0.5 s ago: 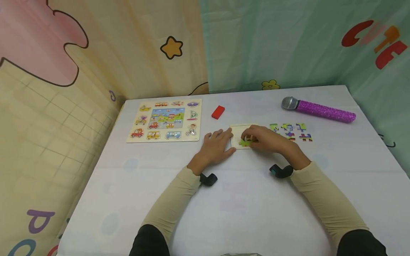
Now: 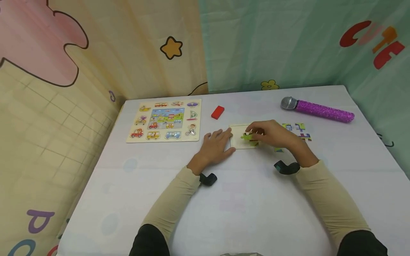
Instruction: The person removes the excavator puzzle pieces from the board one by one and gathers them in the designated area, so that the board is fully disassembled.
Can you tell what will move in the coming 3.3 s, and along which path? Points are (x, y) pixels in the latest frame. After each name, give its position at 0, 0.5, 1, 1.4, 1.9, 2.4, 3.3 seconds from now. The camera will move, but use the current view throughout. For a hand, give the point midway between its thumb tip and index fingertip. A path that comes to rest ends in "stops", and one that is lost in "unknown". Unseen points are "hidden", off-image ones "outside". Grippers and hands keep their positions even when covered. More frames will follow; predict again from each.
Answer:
green jigsaw piece: (247, 137) (287, 143) (290, 147) (290, 148) (290, 147) hidden hidden
right hand: (249, 135) (289, 140) (296, 146) (296, 146) (285, 136) (252, 141) (256, 134)

